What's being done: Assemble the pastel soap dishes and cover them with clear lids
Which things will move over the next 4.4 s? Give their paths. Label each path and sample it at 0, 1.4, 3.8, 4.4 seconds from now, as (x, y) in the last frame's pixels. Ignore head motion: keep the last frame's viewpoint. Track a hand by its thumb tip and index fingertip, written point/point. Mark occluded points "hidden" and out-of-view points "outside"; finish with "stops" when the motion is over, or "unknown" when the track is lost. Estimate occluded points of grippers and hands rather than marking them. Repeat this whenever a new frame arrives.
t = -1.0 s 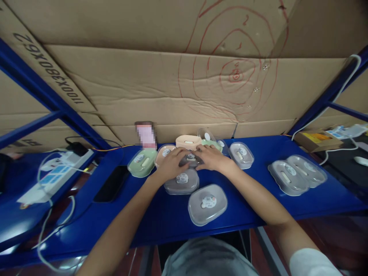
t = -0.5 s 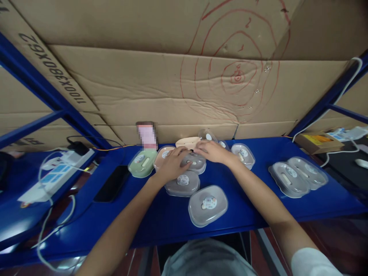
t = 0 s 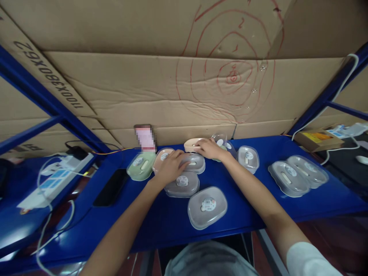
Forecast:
peach slotted soap dish: (194, 145) (202, 141) stops
gray slotted soap dish: (193, 163) (187, 161) (168, 149) (187, 139)
gray slotted soap dish: (182, 185) (182, 185) hidden (187, 167)
clear lid with sticker: (182, 182) (182, 182) hidden (187, 165)
clear lid with sticker: (193, 161) (185, 159) hidden hidden
right hand: (195, 149)/(195, 146) (193, 171)/(189, 164) (177, 166)/(174, 155) (183, 170)/(177, 160)

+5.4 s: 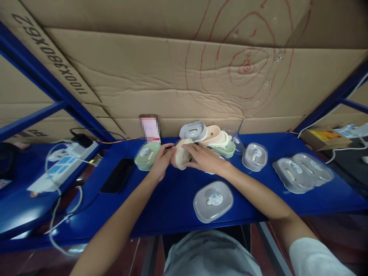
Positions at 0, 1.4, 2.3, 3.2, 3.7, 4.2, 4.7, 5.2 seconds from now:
peach slotted soap dish: (179, 153) (180, 144) (196, 136) stops
green slotted soap dish: (147, 156) (147, 156) (154, 150) (153, 148) (179, 143) (179, 144) (182, 144) (173, 150)
clear lid with sticker: (145, 153) (145, 153) hidden (152, 146) (169, 143) (170, 144) hidden hidden
left hand: (177, 147)/(175, 146) (173, 144)/(180, 141) (159, 151)/(153, 140) (159, 151)/(151, 142) (170, 145)/(170, 136) (175, 148)/(176, 138) (182, 151)/(184, 147) (165, 141)/(166, 136)
right hand: (185, 164)/(183, 149) (184, 164)/(178, 149) (200, 146)/(193, 142) (178, 188)/(171, 175) (181, 153)/(181, 140) (183, 152)/(181, 143) (177, 164)/(183, 152) (188, 151)/(186, 140)

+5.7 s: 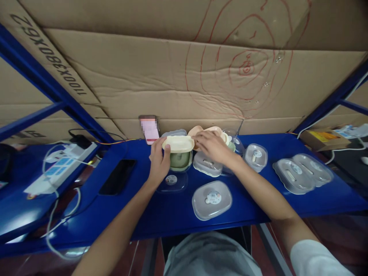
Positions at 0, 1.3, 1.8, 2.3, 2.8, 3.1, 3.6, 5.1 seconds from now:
peach slotted soap dish: (214, 131) (214, 131) (197, 127) (218, 131) stops
green slotted soap dish: (228, 151) (228, 151) (228, 151) (228, 151) (223, 151) (226, 150) (227, 137) (244, 138)
cream soap dish base: (178, 143) (175, 145) (171, 145) stops
left hand: (168, 145)/(167, 138) (179, 153)/(181, 151) (181, 155)/(183, 152) (182, 156)/(184, 152) (183, 156)/(184, 152) (183, 157)/(185, 152) (204, 187)/(205, 176) (211, 220)/(220, 195)
right hand: (198, 144)/(191, 140) (223, 139)/(222, 126) (221, 128)/(220, 117) (230, 149)/(225, 145) (226, 158)/(218, 145) (226, 150)/(220, 146) (230, 135)/(223, 129) (214, 171)/(211, 163)

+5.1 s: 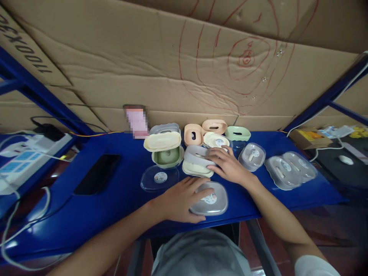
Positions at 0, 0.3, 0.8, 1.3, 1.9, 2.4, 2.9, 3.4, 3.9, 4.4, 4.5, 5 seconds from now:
gray slotted soap dish: (198, 157) (202, 150) (201, 150) (202, 161) (204, 156) (212, 161) (213, 159) (208, 162) stops
gray slotted soap dish: (209, 199) (205, 188) (202, 175) (200, 163) (221, 133) (222, 129) (199, 138) stops
gray slotted soap dish: (252, 156) (252, 156) (252, 156) (252, 156) (252, 156) (252, 156) (252, 156) (253, 158) (252, 161) (252, 158) (252, 157) (256, 141)
cream soap dish base: hidden hidden hidden hidden hidden (210, 143) (200, 150) stops
clear lid with sticker: (209, 198) (205, 186) (202, 173) (196, 160) hidden hidden hidden (209, 159) stops
clear lid with sticker: (254, 154) (254, 154) (254, 154) (254, 154) (254, 154) (254, 154) (254, 154) (252, 155) (239, 141) (231, 148) stops
left hand: (202, 218)/(213, 192) (201, 204)/(209, 181) (201, 189)/(203, 166) (197, 177)/(190, 154) (197, 149)/(196, 131) (198, 161)/(209, 148) (212, 177)/(216, 165) (218, 211)/(220, 205) (194, 217)/(200, 212) stops
right hand: (207, 168)/(204, 159) (215, 154)/(207, 148) (221, 158)/(209, 151) (208, 176)/(212, 143) (227, 141)/(229, 136) (228, 142)/(223, 137) (225, 139)/(221, 127) (247, 164)/(249, 151) (234, 149)/(230, 138) (247, 166)/(247, 156) (246, 166)/(246, 156) (252, 150)/(251, 141)

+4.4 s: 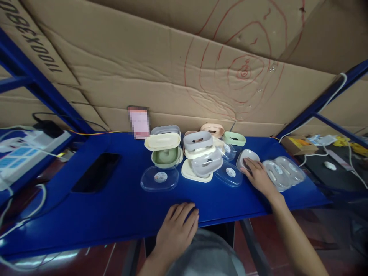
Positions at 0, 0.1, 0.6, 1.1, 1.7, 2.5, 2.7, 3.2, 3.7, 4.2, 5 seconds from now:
gray slotted soap dish: (247, 160) (248, 160) (251, 144) (231, 152) stops
gray slotted soap dish: (277, 176) (277, 176) (277, 176) (277, 176) (274, 174) (206, 205) (202, 204) (202, 203) (194, 200) (194, 184) (191, 133)
cream soap dish base: hidden hidden hidden hidden hidden hidden (203, 203) (202, 201) (201, 203) (199, 205) (193, 194)
clear lid with sticker: (278, 172) (278, 172) (278, 172) (278, 172) (274, 171) (209, 200) (222, 180) (218, 142) hidden hidden hidden
left hand: (194, 216)/(198, 211) (195, 216)/(198, 211) (195, 216)/(199, 212) (195, 217)/(199, 212) (195, 217)/(199, 212) (207, 226)/(191, 181) (202, 218)/(187, 185) (203, 217)/(187, 184) (191, 216)/(179, 182) (194, 216)/(181, 182) (186, 217)/(175, 179)
right hand: (242, 169)/(242, 159) (242, 168)/(242, 159) (248, 153)/(246, 145) (254, 174)/(251, 164) (264, 182)/(268, 169) (223, 223)/(218, 204) (225, 191)/(221, 175) (215, 143)/(214, 132) (204, 230)/(189, 203) (203, 187)/(193, 187) (208, 209)/(195, 200)

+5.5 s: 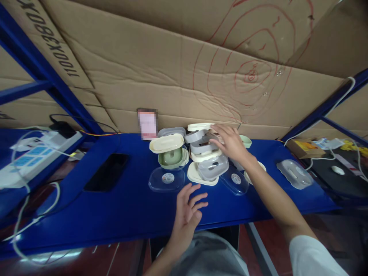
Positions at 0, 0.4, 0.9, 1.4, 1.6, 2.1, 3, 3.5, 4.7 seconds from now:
gray slotted soap dish: (295, 174) (292, 172) (253, 177) (230, 188) (222, 191) (230, 201) (248, 205) (199, 208) (207, 213)
cream soap dish base: hidden hidden (236, 193) (214, 199) (209, 203) (205, 198) (184, 206) (199, 211) hidden
clear lid with sticker: (296, 172) (293, 169) (256, 175) (233, 186) (227, 188) (239, 157) hidden hidden hidden
left hand: (196, 208)/(190, 185) (199, 202)/(199, 189) (225, 220)/(213, 189) (218, 213)/(220, 201) (214, 215)/(215, 207) (214, 214)/(215, 207) (179, 226)/(186, 216) (192, 226)/(199, 213) (198, 228)/(204, 205)
right hand: (212, 138)/(210, 126) (289, 175)/(298, 165) (253, 192)/(263, 175) (237, 204)/(238, 186) (234, 208)/(231, 187) (238, 168)/(241, 150) (250, 225)/(244, 211) (207, 230)/(195, 224) (218, 231)/(212, 215)

